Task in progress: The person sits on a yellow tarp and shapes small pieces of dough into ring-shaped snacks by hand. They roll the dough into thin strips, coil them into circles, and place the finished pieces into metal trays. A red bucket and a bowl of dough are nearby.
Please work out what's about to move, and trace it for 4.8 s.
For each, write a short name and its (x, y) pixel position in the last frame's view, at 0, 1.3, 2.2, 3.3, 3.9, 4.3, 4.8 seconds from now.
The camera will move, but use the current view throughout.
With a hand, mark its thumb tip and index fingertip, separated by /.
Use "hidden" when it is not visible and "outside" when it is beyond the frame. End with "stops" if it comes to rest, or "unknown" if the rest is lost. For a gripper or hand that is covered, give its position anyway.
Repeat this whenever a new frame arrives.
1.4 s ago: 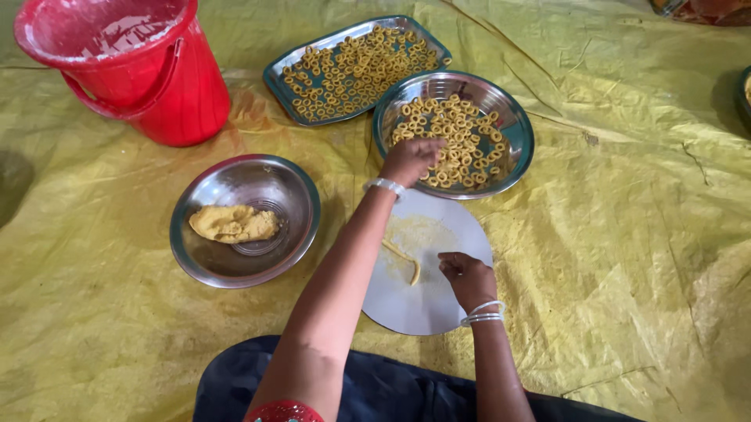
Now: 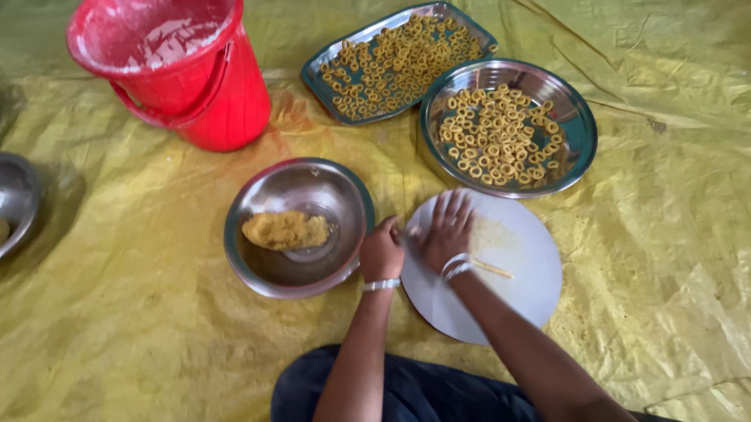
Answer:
thin yellow dough strip: (481, 265) hidden (473, 259) (466, 245) (470, 259) (473, 232) (475, 230)
left hand: (393, 234)/(395, 219) (393, 235)/(391, 218) (394, 235)/(391, 219) (400, 237)/(396, 220) (411, 238)/(411, 215) (417, 240)/(418, 217) (421, 235)/(417, 211)
right hand: (415, 230)/(446, 194) (415, 272)/(430, 226) (427, 252)/(446, 209) (461, 224)/(481, 189) (492, 228)/(511, 190) (482, 222)/(517, 186) (483, 229)/(514, 188)

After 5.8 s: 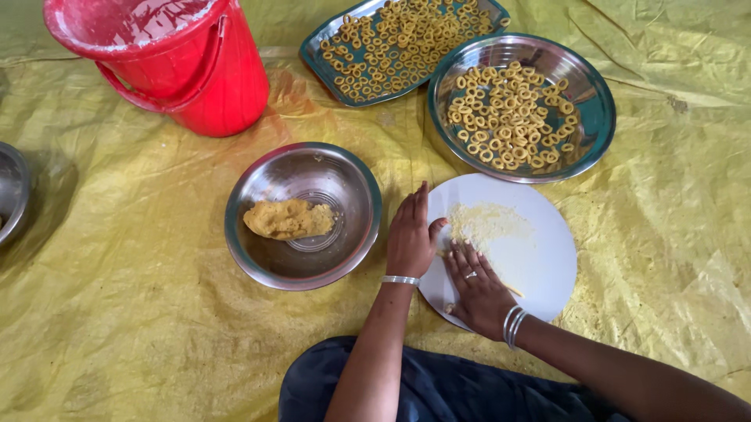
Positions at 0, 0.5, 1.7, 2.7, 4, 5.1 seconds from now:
thin yellow dough strip: (483, 270) hidden (467, 214) (458, 219) (455, 225) (454, 224)
left hand: (448, 217)/(423, 181) (446, 214)/(419, 179) (481, 241)/(488, 254) (465, 231)/(467, 237) (467, 258)/(447, 211) (467, 242)/(466, 227)
right hand: (443, 306)/(446, 249) (442, 292)/(451, 238) (508, 256)/(508, 247) (484, 249)/(487, 239) (480, 257)/(469, 248) (496, 246)/(490, 235)

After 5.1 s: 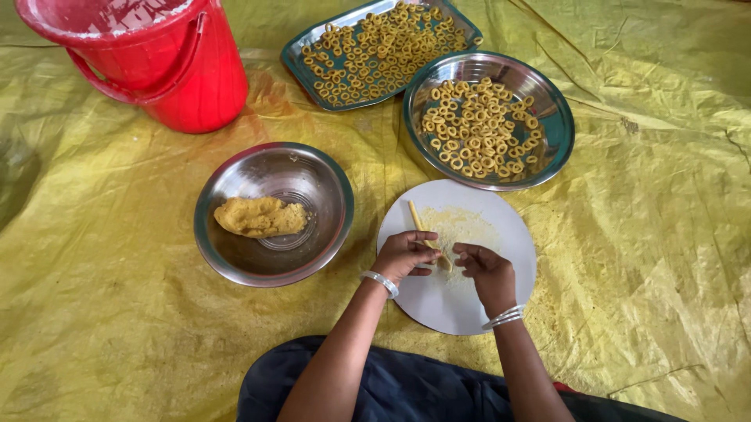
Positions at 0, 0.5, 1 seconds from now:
left hand: (436, 253)/(436, 239) (432, 243)/(431, 235) (417, 232)/(420, 225)
right hand: (464, 258)/(459, 247) (455, 257)/(450, 255) (503, 217)/(496, 211)

